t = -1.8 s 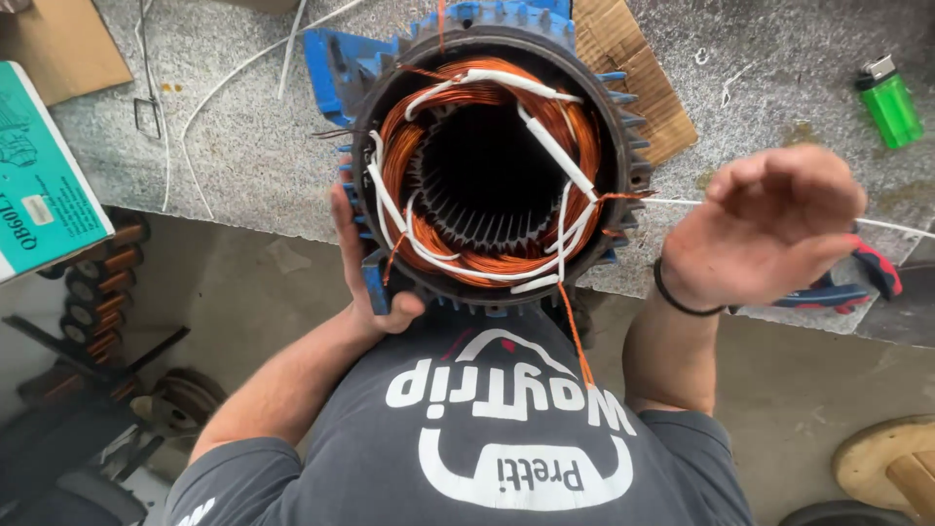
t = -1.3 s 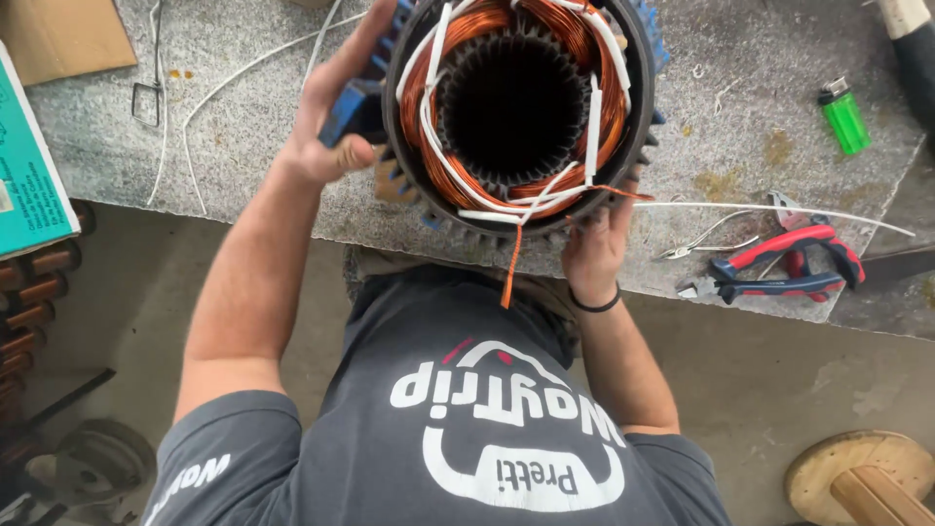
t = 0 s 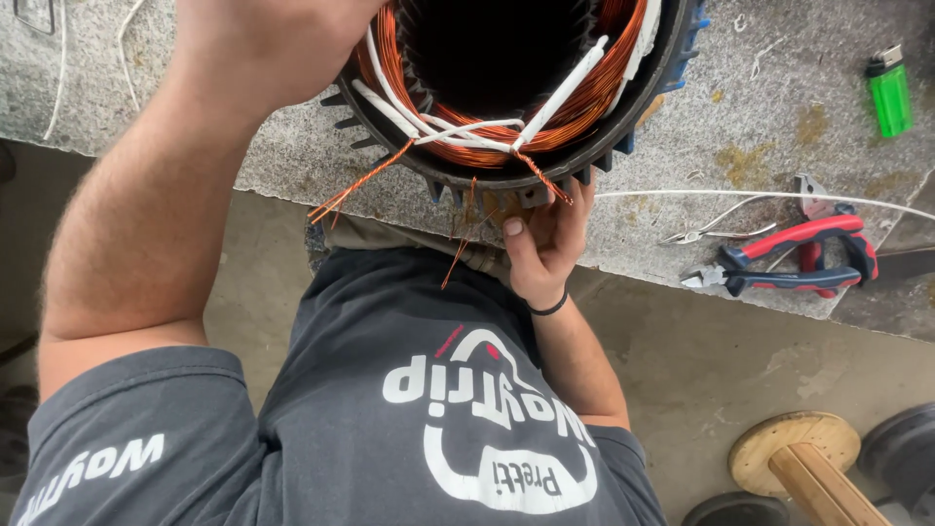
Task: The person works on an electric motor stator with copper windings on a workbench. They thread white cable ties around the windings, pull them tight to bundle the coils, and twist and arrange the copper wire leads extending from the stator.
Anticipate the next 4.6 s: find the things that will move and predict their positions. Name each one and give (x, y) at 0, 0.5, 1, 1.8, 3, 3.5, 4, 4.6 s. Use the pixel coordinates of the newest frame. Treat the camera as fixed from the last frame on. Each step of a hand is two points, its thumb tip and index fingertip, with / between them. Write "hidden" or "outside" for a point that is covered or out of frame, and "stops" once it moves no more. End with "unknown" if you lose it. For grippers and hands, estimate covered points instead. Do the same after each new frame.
blue motor stator with copper windings: (504, 66) (507, 47) (523, 5) outside outside stops
right hand: (516, 221)/(567, 165) (517, 210)/(568, 161) (526, 199)/(562, 152) (528, 178)/(582, 139) (518, 133)/(573, 94) (461, 141)/(528, 124) (482, 146)/(547, 121) (507, 145)/(532, 122)

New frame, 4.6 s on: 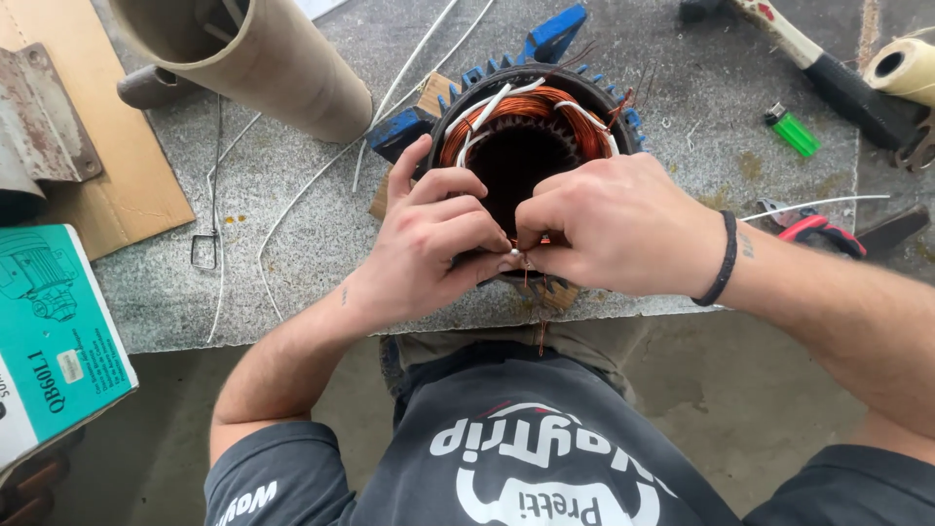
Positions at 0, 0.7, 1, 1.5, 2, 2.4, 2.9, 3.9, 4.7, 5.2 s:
long twisted copper wire lead: (542, 329) (542, 329) (542, 329) (542, 329) (542, 329) (523, 332) (519, 325) (513, 333) (512, 351) (504, 348)
left hand: (509, 266)/(498, 250) (508, 267)/(506, 248) (529, 305)/(529, 268) (524, 295)/(516, 278) (438, 324)/(432, 281) (510, 342)/(511, 313) (503, 335)/(506, 324) (485, 354)/(484, 345) (494, 352)/(486, 322) (498, 407)/(483, 415)
right hand: (531, 263)/(540, 248) (572, 308)/(555, 262) (696, 327)/(674, 304) (586, 311)/(580, 304) (566, 315)/(564, 307) (526, 323)/(546, 310) (525, 348)/(533, 326) (527, 363)/(528, 333) (499, 412)/(505, 404) (514, 391)/(513, 375)

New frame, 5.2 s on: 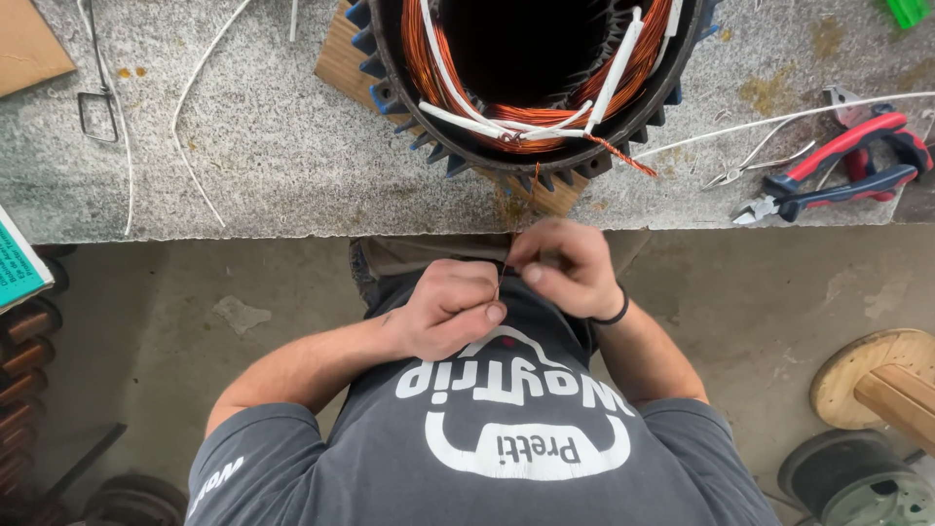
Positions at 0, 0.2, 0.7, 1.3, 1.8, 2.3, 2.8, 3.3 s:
long twisted copper wire lead: (510, 248) (510, 248) (508, 257) (526, 228) (524, 234) (543, 229) (499, 254) (532, 219)
left hand: (499, 310)/(481, 317) (498, 322)/(466, 323) (479, 347)/(469, 339) (484, 258)/(486, 251) (520, 303)/(535, 291) (484, 335)/(506, 299) (526, 336)/(499, 334) (512, 349)/(495, 332)
right hand: (518, 287)/(518, 268) (523, 276)/(504, 232) (531, 270)/(526, 216) (535, 288)/(531, 284) (564, 286)/(543, 280) (545, 294)/(543, 309) (549, 313)/(549, 318) (536, 251)/(527, 292)

